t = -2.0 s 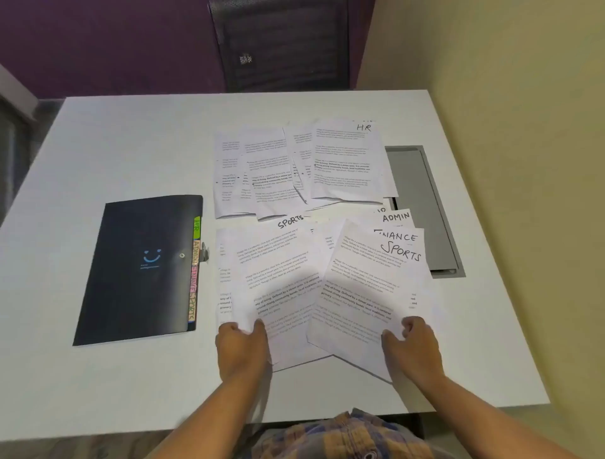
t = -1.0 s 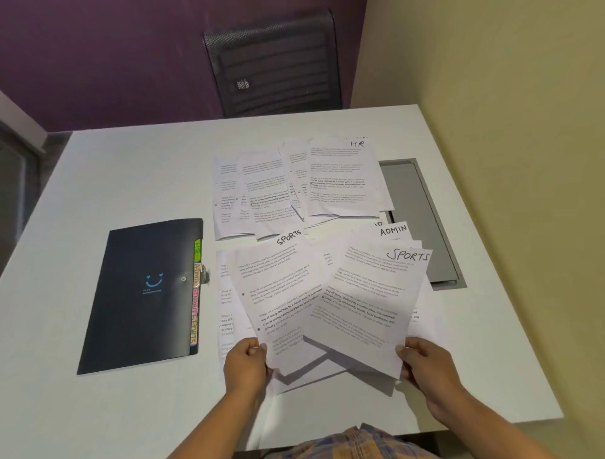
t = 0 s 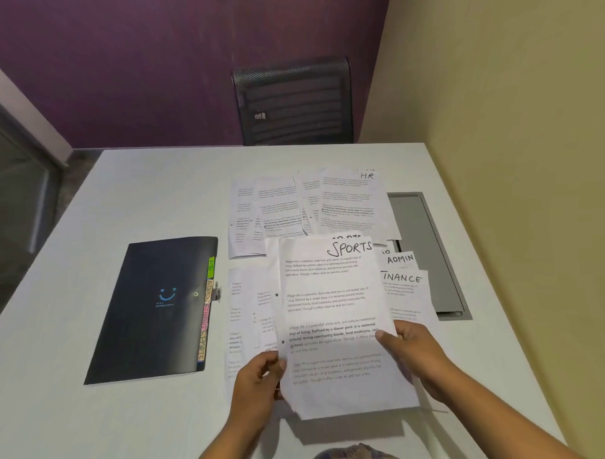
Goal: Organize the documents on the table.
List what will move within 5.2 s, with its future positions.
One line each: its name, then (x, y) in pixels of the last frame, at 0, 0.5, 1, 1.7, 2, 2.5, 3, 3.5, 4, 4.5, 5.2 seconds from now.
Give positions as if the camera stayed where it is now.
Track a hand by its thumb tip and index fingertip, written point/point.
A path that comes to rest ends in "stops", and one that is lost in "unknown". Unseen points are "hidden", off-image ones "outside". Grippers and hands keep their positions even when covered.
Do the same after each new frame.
papers labeled SPORTS: (340, 322) (332, 337) (348, 330) (376, 319) (385, 329) (387, 332) (389, 334) (385, 333) (379, 332) (378, 334) (348, 318)
FINANCE, ADMIN and HR sheets: (248, 322) (248, 322) (248, 322) (281, 331) (286, 329) (286, 330) (280, 338) (273, 344) (267, 345) (263, 351) (350, 370)
left hand: (281, 357)/(291, 360) (290, 336)/(295, 333) (304, 330)/(302, 347) (273, 337)/(244, 346) (282, 354)/(251, 349) (261, 348)/(265, 342) (274, 355)/(243, 347) (253, 347)/(255, 348) (247, 340)/(254, 351) (242, 335)/(244, 362) (311, 314)/(316, 313)
right hand: (376, 329)/(368, 330) (375, 355)/(362, 346) (372, 333)/(382, 344) (403, 335)/(397, 334) (410, 347)/(406, 345) (410, 351)/(404, 349) (411, 354)/(405, 352) (408, 354)/(403, 350) (403, 351)/(398, 345) (400, 352)/(395, 349) (379, 331)/(371, 329)

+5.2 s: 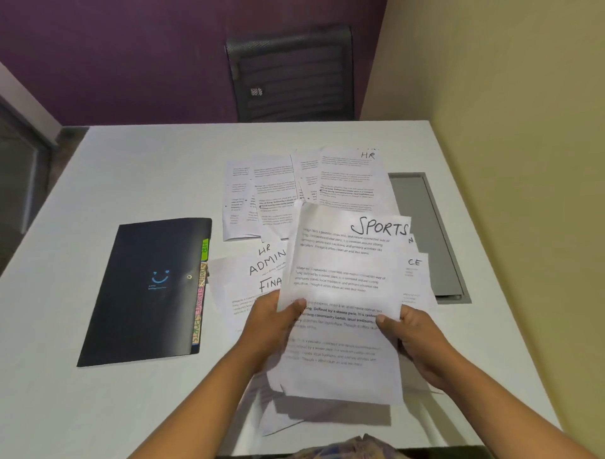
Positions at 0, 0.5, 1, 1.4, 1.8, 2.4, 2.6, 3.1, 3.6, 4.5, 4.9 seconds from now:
papers labeled SPORTS: (345, 303) (303, 305) (303, 301) (311, 298) (309, 296) (322, 299) (334, 292) (333, 332) (331, 278) (305, 222) (305, 222)
FINANCE, ADMIN and HR sheets: (418, 284) (387, 313) (391, 315) (387, 323) (385, 329) (398, 336) (404, 329) stops
left hand: (306, 298)/(311, 298) (271, 305)/(271, 296) (271, 303)/(273, 295) (279, 300)/(280, 291) (277, 300)/(277, 289) (286, 298)/(288, 290) (294, 294)/(303, 297) (292, 314)/(298, 301) (288, 285)/(289, 294) (273, 231)/(279, 231) (273, 230)/(280, 226)
right hand: (377, 316)/(368, 313) (407, 324)/(437, 328) (417, 328)/(427, 337) (413, 337)/(421, 338) (415, 342)/(431, 343) (400, 310)/(417, 294) (364, 311)/(364, 298) (362, 326)/(361, 306) (362, 295)/(361, 297) (377, 209)/(393, 210) (365, 209)/(390, 207)

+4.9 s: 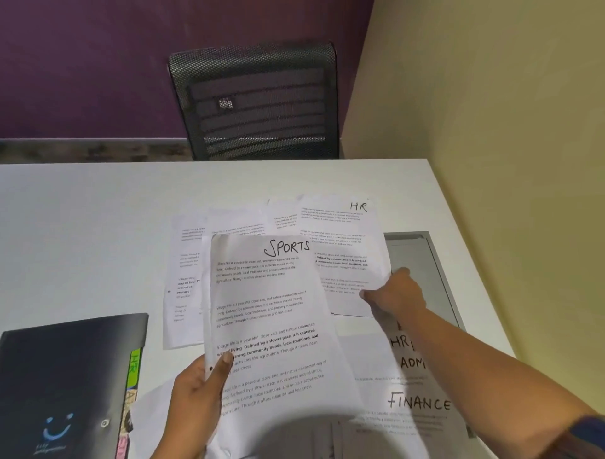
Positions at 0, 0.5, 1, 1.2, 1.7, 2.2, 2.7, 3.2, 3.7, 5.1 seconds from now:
papers labeled SPORTS: (279, 336) (279, 347) (268, 336) (272, 337) (274, 343) (276, 343) (276, 346) (281, 348) (283, 346) (255, 344)
HR and ADMIN sheets: (345, 254) (347, 255) (352, 248) (356, 256) (371, 279) (370, 280) (379, 288) stops
sheet labeled FINANCE: (284, 220) (284, 220) (284, 220) (284, 220) (284, 220) (284, 220) (284, 220) (295, 234) (298, 239) (288, 282)
left hand: (231, 356)/(241, 347) (234, 358)/(243, 350) (234, 354)/(240, 350) (236, 355)/(242, 351) (240, 358)/(244, 349) (239, 362)/(243, 353) (239, 363)/(245, 354) (240, 358)/(249, 355) (238, 362)/(249, 357) (210, 363)/(219, 358)
right hand: (359, 291)/(391, 284) (356, 290)/(391, 280) (379, 284)/(390, 282) (374, 286)/(384, 289) (414, 324)/(409, 307) (397, 303)/(420, 288) (333, 291)/(333, 269) (313, 206)/(311, 209) (306, 213)/(300, 214) (380, 13)/(349, 28)

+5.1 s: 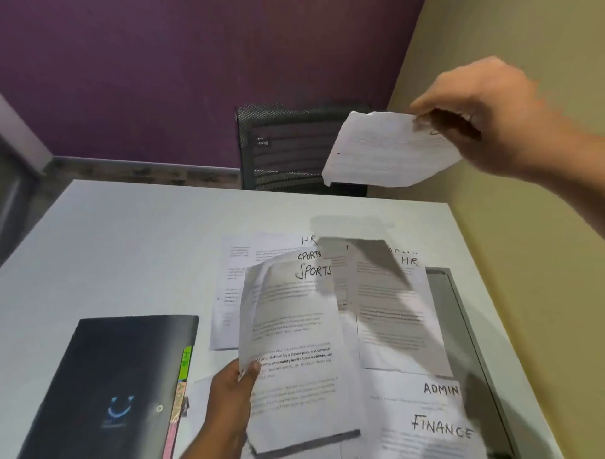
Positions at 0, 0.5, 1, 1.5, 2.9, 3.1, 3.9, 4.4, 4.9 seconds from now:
papers labeled SPORTS: (298, 350) (296, 361) (279, 421) outside (366, 408) (358, 364) (371, 356) (368, 361) (366, 362)
sheet labeled SPORTS: (392, 150) outside outside outside hidden hidden hidden hidden hidden
HR and ADMIN sheets: (279, 246) (279, 246) (279, 246) (279, 246) (279, 246) (279, 246) (287, 292) (281, 286) (278, 278)
left hand: (259, 362)/(267, 359) (249, 386)/(256, 369) (290, 452)/(304, 417) outside/(318, 443) (322, 399)/(322, 385) (317, 369)/(318, 369) (272, 305)/(238, 299) (256, 304)/(256, 297) (241, 283)/(249, 290)
right hand: (433, 114)/(410, 118) (565, 382)/(540, 399) (369, 305)/(364, 304) (404, 414)/(417, 377) (378, 431)/(378, 409) (385, 387)/(379, 376) (402, 378)/(397, 380) (389, 368)/(389, 387) (386, 382)/(389, 381)

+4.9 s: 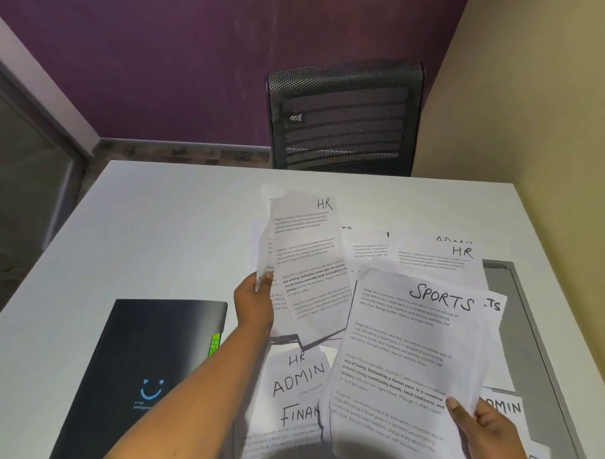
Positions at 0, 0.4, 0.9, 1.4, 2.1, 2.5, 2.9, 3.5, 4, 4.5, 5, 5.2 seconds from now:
papers labeled SPORTS: (408, 369) (407, 368) (407, 367) (407, 369) (394, 369) (393, 368) (399, 369) (400, 364) (397, 365) (389, 361) (397, 389) (431, 420)
sheet labeled SPORTS: hidden hidden hidden hidden hidden (274, 274) (274, 274) (302, 264) (299, 266) (249, 247) (230, 267) (329, 409)
HR and ADMIN sheets: (310, 267) (312, 262) (305, 264) (311, 281) (311, 282) (320, 278) (327, 264) (354, 258) stops
left hand: (269, 271)/(278, 278) (274, 277)/(277, 268) (258, 277)/(260, 269) (264, 278)/(253, 281) (256, 281)/(256, 285) (283, 299)/(270, 283) (263, 300)/(287, 294) (308, 291)/(304, 286) (285, 274)/(276, 282) (213, 239)/(220, 235) (164, 285)/(174, 275) (248, 382)/(261, 368)
right hand: (434, 396)/(436, 393) (440, 409)/(436, 397) (437, 398)/(435, 391) (437, 403)/(434, 394) (426, 404)/(423, 396) (427, 399)/(424, 389) (432, 405)/(431, 397) (432, 399)/(429, 387) (427, 398)/(425, 386) (428, 388)/(421, 385) (449, 414)/(437, 413) (462, 437)/(448, 435)

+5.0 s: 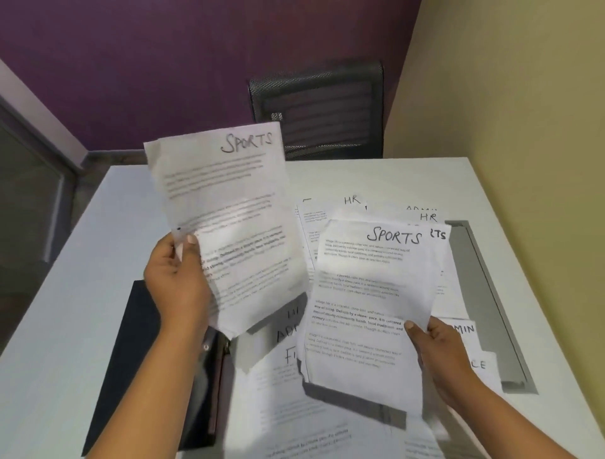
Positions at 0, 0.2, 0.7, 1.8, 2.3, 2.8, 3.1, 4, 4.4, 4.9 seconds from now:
papers labeled SPORTS: (371, 312) (395, 326) (362, 389) (385, 398) (401, 385) (393, 381) (406, 390) (380, 414) (394, 383) (354, 401)
sheet labeled SPORTS: (234, 225) (316, 314) (359, 395) hidden hidden hidden hidden hidden hidden hidden
left hand: (188, 237)/(194, 231) (257, 299)/(264, 289) (307, 371)/(300, 357) (343, 373)/(353, 367) (326, 342)/(345, 358) (358, 387)/(353, 367) (352, 394)/(360, 380) (310, 357)/(328, 354) (346, 431)/(346, 413) (308, 422)/(306, 410)
right hand: (409, 323)/(400, 323) (416, 333)/(407, 334) (415, 401)/(402, 368) (424, 392)/(426, 394) (448, 363)/(439, 373) (416, 403)/(427, 382) (426, 405)/(437, 428) (437, 392)/(455, 423) (414, 420)/(420, 415) (393, 425)/(406, 456)

